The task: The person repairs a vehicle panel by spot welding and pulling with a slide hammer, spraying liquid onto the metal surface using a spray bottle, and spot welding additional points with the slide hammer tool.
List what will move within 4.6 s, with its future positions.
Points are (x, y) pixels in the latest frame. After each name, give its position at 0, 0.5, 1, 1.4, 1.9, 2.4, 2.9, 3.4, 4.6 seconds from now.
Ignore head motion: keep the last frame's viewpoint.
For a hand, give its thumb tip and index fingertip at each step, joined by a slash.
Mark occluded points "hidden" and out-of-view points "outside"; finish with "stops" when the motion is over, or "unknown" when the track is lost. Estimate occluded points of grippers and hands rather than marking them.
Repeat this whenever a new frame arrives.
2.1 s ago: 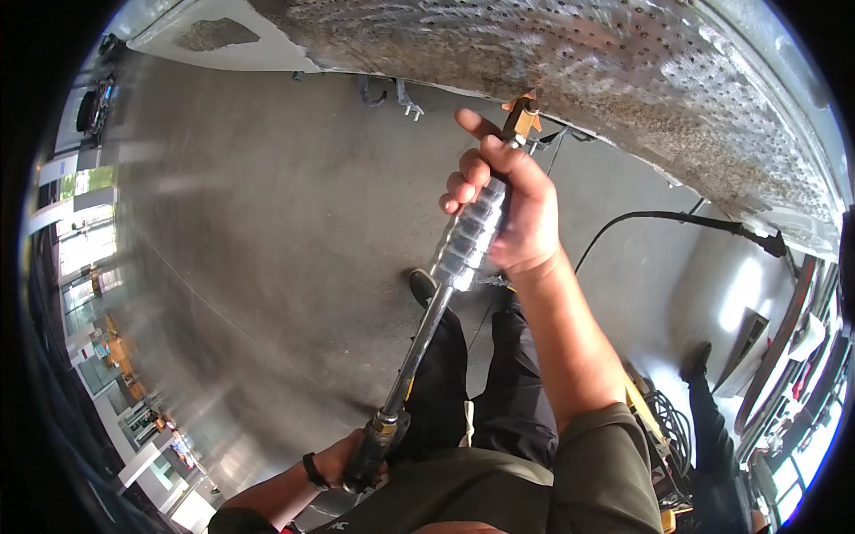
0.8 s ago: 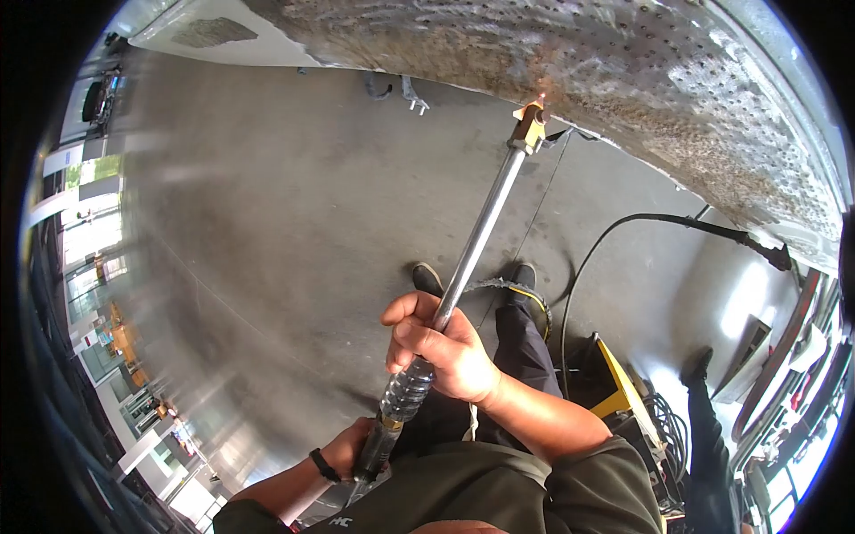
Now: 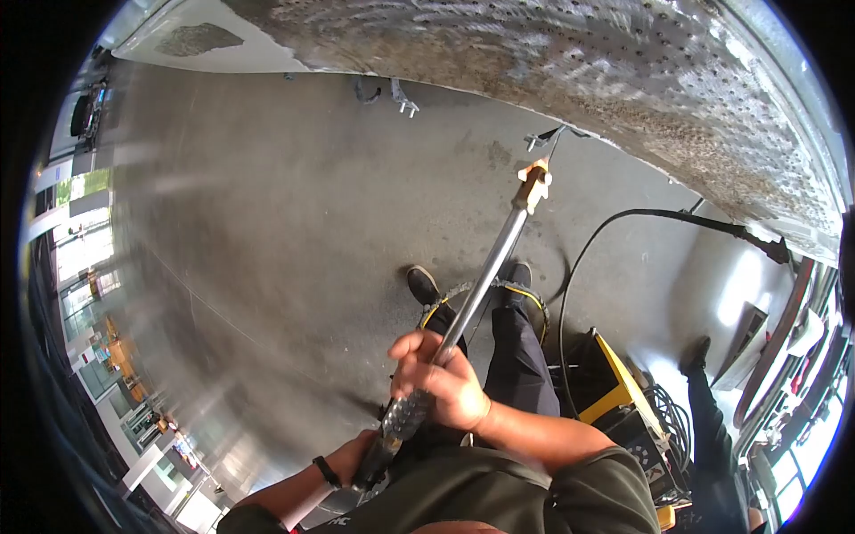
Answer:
slide hammer spot welder with copper tip: (464, 318) (463, 289) (461, 292) (469, 335) (472, 302) (466, 299) (468, 300) (459, 321) (461, 298)
left hand: (376, 426)/(393, 447) (374, 416)/(398, 432) (384, 436)/(404, 455) (389, 468)/(405, 486) (392, 440)/(412, 456) (393, 437)/(416, 461) (400, 440)/(420, 462) (384, 456)/(406, 474) (392, 454)/(411, 466)
right hand: (408, 365)/(395, 347) (411, 347)/(398, 332) (464, 291)/(424, 247) (422, 404)/(389, 376) (429, 368)/(397, 343) (428, 369)/(399, 346) (431, 371)/(401, 343) (519, 192)/(454, 161) (422, 374)/(382, 339)

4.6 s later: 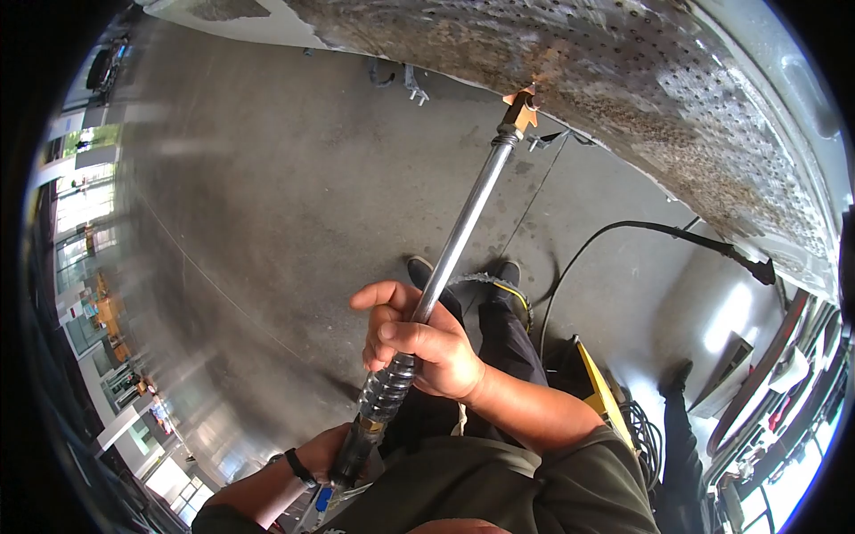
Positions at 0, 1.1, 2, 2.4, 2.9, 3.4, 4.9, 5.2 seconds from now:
slide hammer spot welder with copper tip: (440, 276) (440, 295) (441, 273) (429, 280) (438, 279) (437, 272) stops
left hand: (358, 426)/(374, 440) (345, 425)/(364, 445) (350, 399)/(370, 422) (346, 412)/(363, 429) stops
right hand: (387, 333)/(356, 297) (391, 330)/(360, 304) (375, 317)/(354, 285) (476, 152)/(436, 131) (370, 334)/(348, 301) (373, 319)/(351, 283) (362, 321)/(339, 306) (366, 319)/(341, 295)

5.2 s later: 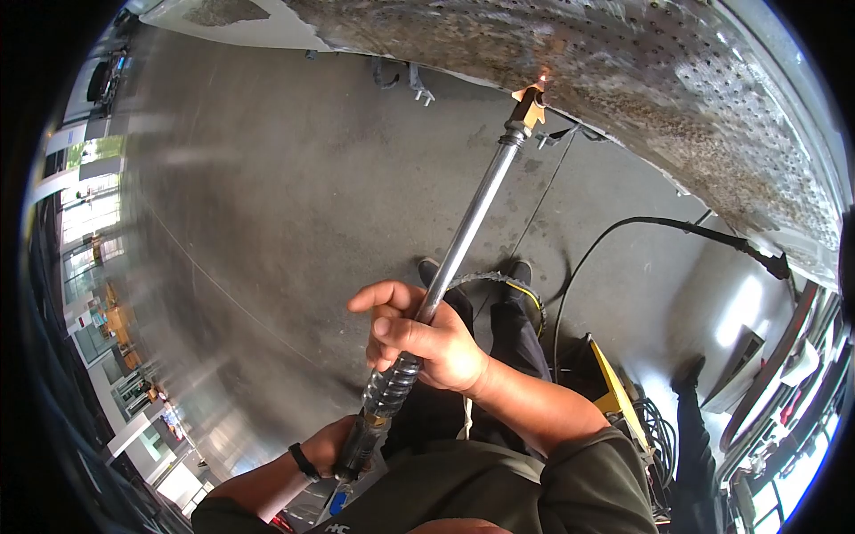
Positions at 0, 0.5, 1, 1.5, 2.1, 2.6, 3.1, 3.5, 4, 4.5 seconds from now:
slide hammer spot welder with copper tip: (446, 274) (452, 280) (460, 276) (463, 275) (463, 316) (465, 280) (457, 288) (458, 317) (462, 285) (461, 279)
left hand: (363, 420)/(378, 434) (362, 424)/(381, 443) (370, 402)/(394, 427) (374, 402)/(393, 427) (376, 426)/(388, 443) (376, 408)/(400, 433) (374, 419)/(391, 437) (372, 431)/(388, 447) (371, 408)/(395, 429) (377, 415)/(392, 429)
right hand: (382, 328)/(355, 303) (411, 301)/(384, 265) (391, 331)/(369, 307) (398, 326)/(374, 292) (390, 372)/(369, 349) (400, 335)/(379, 312) (494, 162)/(447, 140) (394, 379)/(375, 357) (399, 333)/(380, 319) (398, 329)/(378, 309)

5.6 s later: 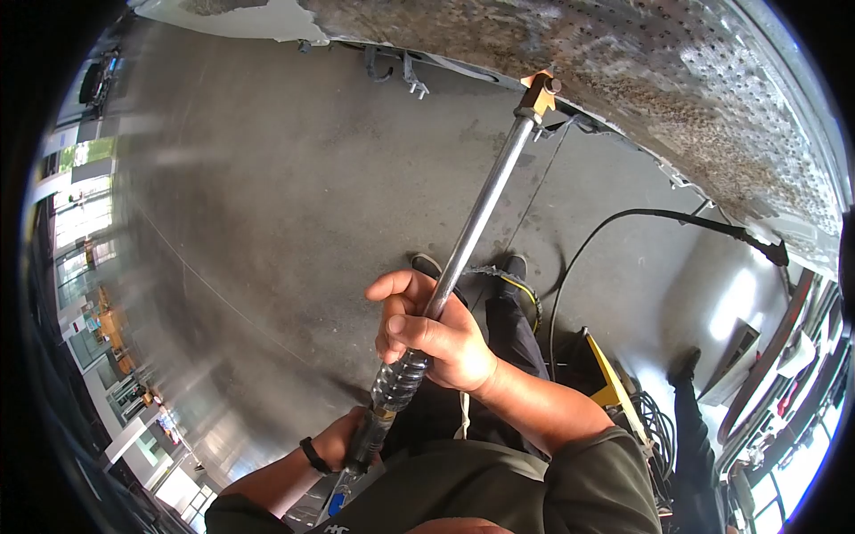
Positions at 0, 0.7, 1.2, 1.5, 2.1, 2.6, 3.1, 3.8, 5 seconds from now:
slide hammer spot welder with copper tip: (454, 268) (466, 270) (468, 292) (477, 322) (482, 272) (482, 280) (482, 296) (462, 292) (453, 314)
left hand: (376, 420)/(384, 427) (378, 409)/(402, 427) (394, 425)/(413, 442) (391, 438)/(410, 454) (392, 408)/(408, 426) (390, 418)/(407, 438) (388, 430)/(401, 448) (373, 445)/(393, 466) (346, 457)/(377, 480)
right hand: (394, 329)/(372, 295) (414, 334)/(389, 291) (506, 170)/(454, 140) (411, 401)/(383, 355) (425, 330)/(398, 277) (500, 213)/(455, 164) (421, 362)/(397, 334) (444, 339)/(399, 290) (417, 371)/(376, 315)

